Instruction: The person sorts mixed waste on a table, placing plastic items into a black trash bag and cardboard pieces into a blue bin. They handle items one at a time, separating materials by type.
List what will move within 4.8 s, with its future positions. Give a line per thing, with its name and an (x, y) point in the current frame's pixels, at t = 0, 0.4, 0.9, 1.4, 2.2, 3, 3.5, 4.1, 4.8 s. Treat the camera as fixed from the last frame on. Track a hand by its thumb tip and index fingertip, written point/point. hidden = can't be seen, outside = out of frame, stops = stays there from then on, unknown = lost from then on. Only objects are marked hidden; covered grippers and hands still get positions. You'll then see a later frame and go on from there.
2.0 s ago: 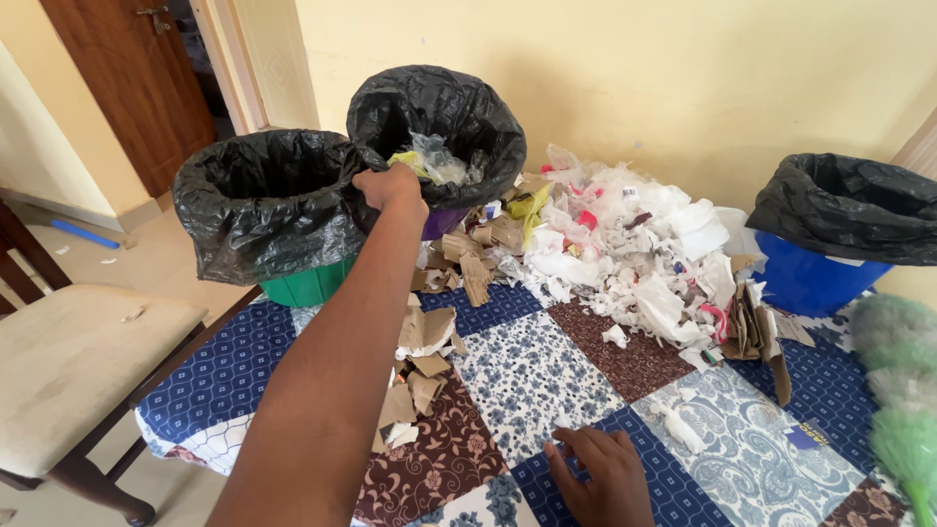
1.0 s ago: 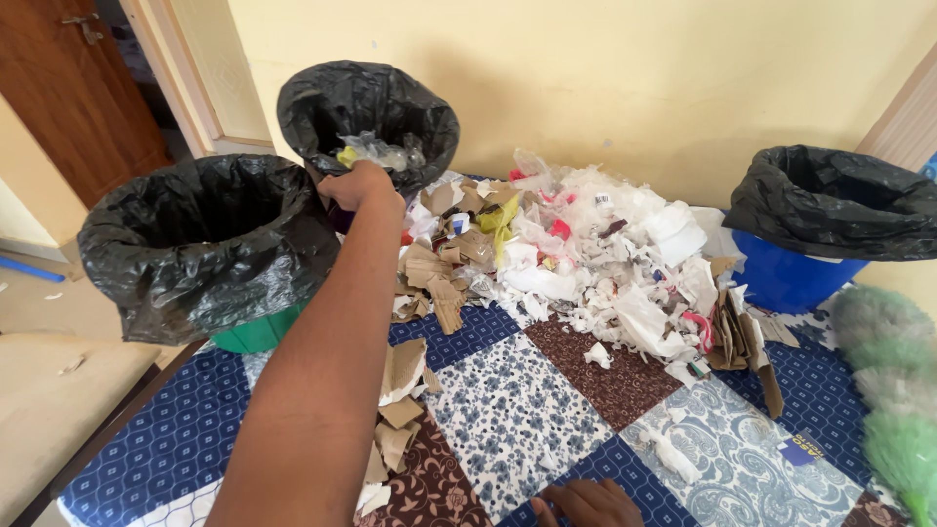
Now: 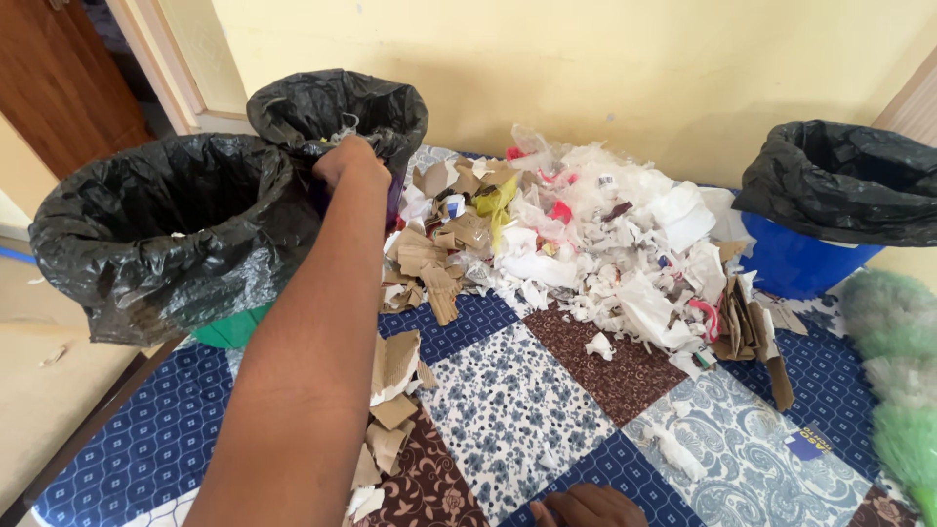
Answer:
bunch of brown corrugated cardboard scraps: (430, 271) (430, 271) (430, 271) (430, 271) (448, 281) (484, 301) (479, 293) (477, 287) (493, 289)
left hand: (367, 143)/(349, 151) (380, 164)/(350, 164) (371, 157)/(340, 146) (387, 175)/(362, 201) (437, 256)/(427, 247) (494, 269)/(478, 260) (328, 312)/(334, 293) (330, 321)/(335, 301) (380, 304)/(375, 298)
right hand: (535, 500)/(550, 493) (538, 502)/(551, 493) (539, 505)/(550, 495) (542, 502)/(556, 499) (547, 510)/(555, 510) (532, 445)/(535, 428) (416, 324)/(405, 309) (390, 332)/(384, 302) (417, 326)/(413, 306)

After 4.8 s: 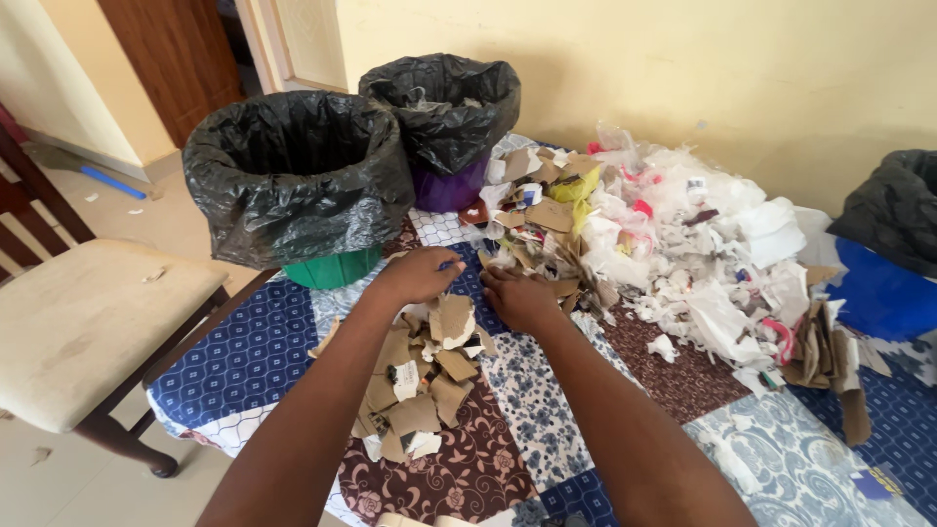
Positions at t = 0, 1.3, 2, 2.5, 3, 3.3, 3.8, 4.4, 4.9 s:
blue bin with black liner: (890, 243) (890, 243) (890, 243) (890, 243) (890, 243) (890, 243) (890, 243) outside outside
bunch of brown corrugated cardboard scraps: (562, 269) (635, 308) (646, 311) (630, 307) stops
white tissue scrap: (735, 465) (735, 465) (767, 402) (702, 354) hidden hidden hidden hidden hidden
left hand: (460, 265)/(454, 260) (639, 314)/(591, 271) (646, 322)/(626, 284) (630, 331)/(631, 318) (599, 297)/(608, 300) (608, 301)/(614, 309) (641, 331)/(636, 334) (654, 349)/(644, 348) (655, 349)/(646, 347)
right hand: (487, 291)/(485, 274) (669, 353)/(719, 336) (734, 390)/(774, 394) (689, 374)/(727, 336) (617, 461)/(612, 430) (707, 367)/(701, 371) (909, 322)/outside outside outside

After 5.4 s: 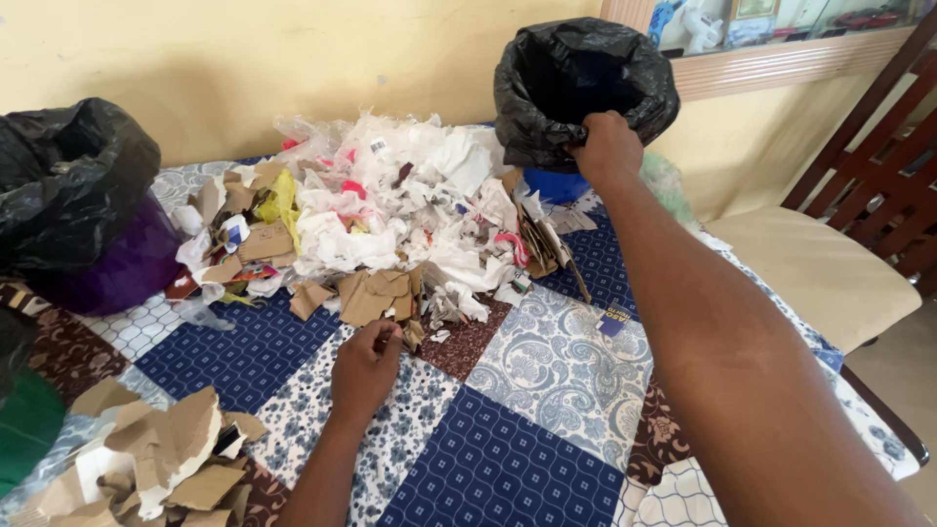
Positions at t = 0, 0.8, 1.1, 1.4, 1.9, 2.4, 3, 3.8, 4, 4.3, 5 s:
blue bin with black liner: (581, 105) (610, 81) (631, 63) (604, 78) (416, 252) (338, 313) (342, 293) (225, 262) (195, 263) (171, 262) (176, 271)
left hand: (399, 330)/(397, 332) (395, 331)/(395, 333) (393, 337)/(395, 339) (367, 330)/(367, 326) (259, 364)/(244, 310) (273, 390)/(240, 333) (238, 359)/(238, 318) (92, 326)/(93, 279) (40, 318)/(32, 263) outside (12, 331)/(8, 270)
right hand: (569, 149)/(587, 130) (597, 131)/(616, 109) (633, 142)/(639, 120) (635, 197)/(632, 165) (520, 376)/(497, 349) (448, 413)/(424, 393) (393, 452)/(367, 386) outside outside outside outside

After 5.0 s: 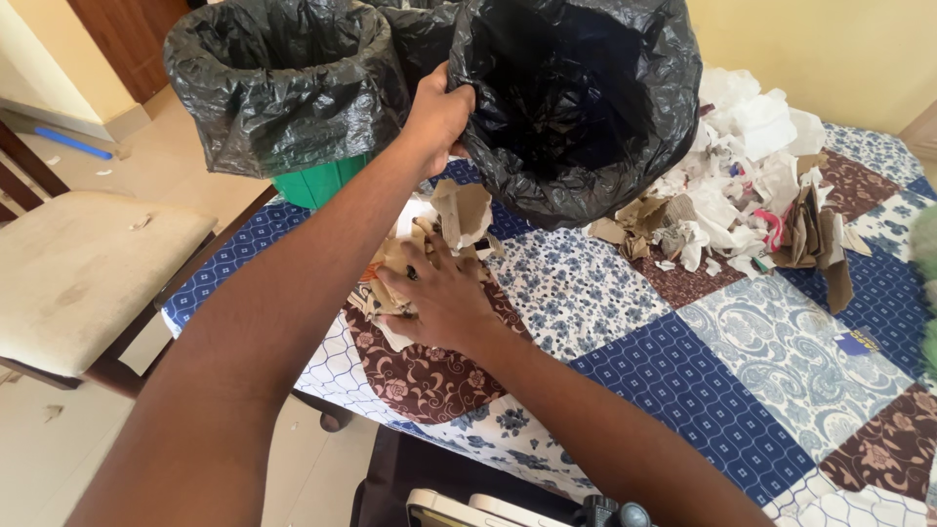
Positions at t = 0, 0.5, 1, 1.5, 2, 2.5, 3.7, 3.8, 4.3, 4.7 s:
blue bin with black liner: (575, 100) (581, 102) (587, 102) (594, 101) (601, 97) (602, 97) (586, 74) (587, 76) (578, 90) (581, 87)
bunch of cardboard with orange and black print: (403, 278) (429, 273) (473, 295) (595, 325) (659, 345) (673, 348) stops
large torn brown and white cardboard piece: (463, 214) (463, 214) (463, 214) (463, 214) (463, 214) (463, 214) (503, 212) (509, 222) (607, 282) (621, 289)
left hand: (469, 98)/(474, 62) (475, 101)/(482, 62) (483, 102)/(497, 68) (494, 99)/(504, 65) (505, 95)/(514, 68) (503, 95)/(511, 70) (484, 82)/(494, 54) (486, 83)/(495, 54) (472, 85)/(478, 42) (464, 75)/(465, 33)
right hand: (385, 322)/(385, 271) (437, 315)/(435, 272) (503, 317)/(492, 288) (625, 342)/(604, 311) (666, 398)/(682, 327) (597, 283)/(597, 259) (509, 265)/(492, 248) (517, 263)/(505, 248) (647, 291)/(647, 283) (630, 279)/(640, 272)

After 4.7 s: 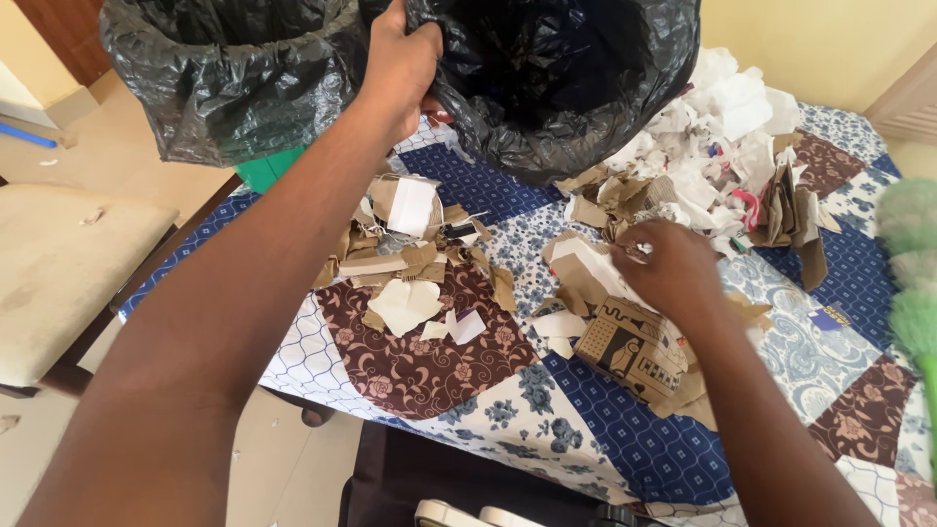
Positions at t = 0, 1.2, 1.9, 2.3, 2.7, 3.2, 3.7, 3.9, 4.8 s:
blue bin with black liner: (556, 59) outside (534, 27) (550, 36) (535, 31) (515, 50) (519, 97) (512, 106) (479, 124)
white rectangular card with scraps: (411, 206) (410, 216) (512, 276) (545, 277) stops
bunch of small brown and white cardboard scraps: (401, 287) (401, 287) (401, 287) (401, 287) (395, 294) (422, 306) (489, 338) (490, 336) (457, 334)
black and white printed packaging piece: hidden hidden (403, 233) (403, 233) (420, 233) (443, 234) (504, 263) (502, 255) (475, 268)
left hand: (435, 46)/(433, 1) outside (419, 31)/outside (435, 40)/outside (405, 28)/outside (390, 61)/(393, 14) (424, 131)/(425, 89) (429, 152)/(427, 117) (416, 173)/(407, 138)
right hand: (610, 255)/(620, 248) (366, 192)/(365, 155) (467, 261)/(474, 255) (477, 247)/(494, 208) (321, 305)/(308, 240) (381, 287)/(375, 273) (463, 325)/(455, 311) (467, 334)/(457, 312) (503, 282)/(481, 245)

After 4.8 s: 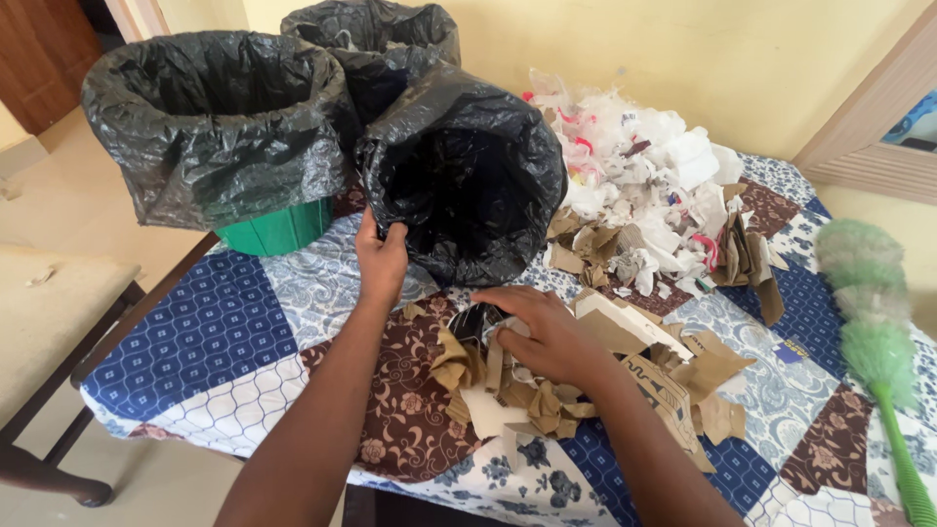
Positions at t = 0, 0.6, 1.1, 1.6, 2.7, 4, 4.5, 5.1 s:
black and white printed packaging piece: (476, 321) hidden hidden (484, 310) (484, 310) (469, 299) (480, 252) (476, 196)
left hand: (403, 225)/(393, 193) (400, 225)/(393, 197) (403, 225)/(396, 197) (404, 226)/(400, 199) (406, 222)/(407, 201) (405, 224)/(385, 189) (403, 227)/(371, 190) (406, 226)/(378, 189)
right hand: (500, 331)/(475, 297) (439, 336)/(414, 329) (435, 332)/(409, 318) (421, 334)/(419, 338) (487, 233)/(488, 179) (478, 305)/(468, 275) (496, 277)/(491, 265) (492, 229)/(494, 217)

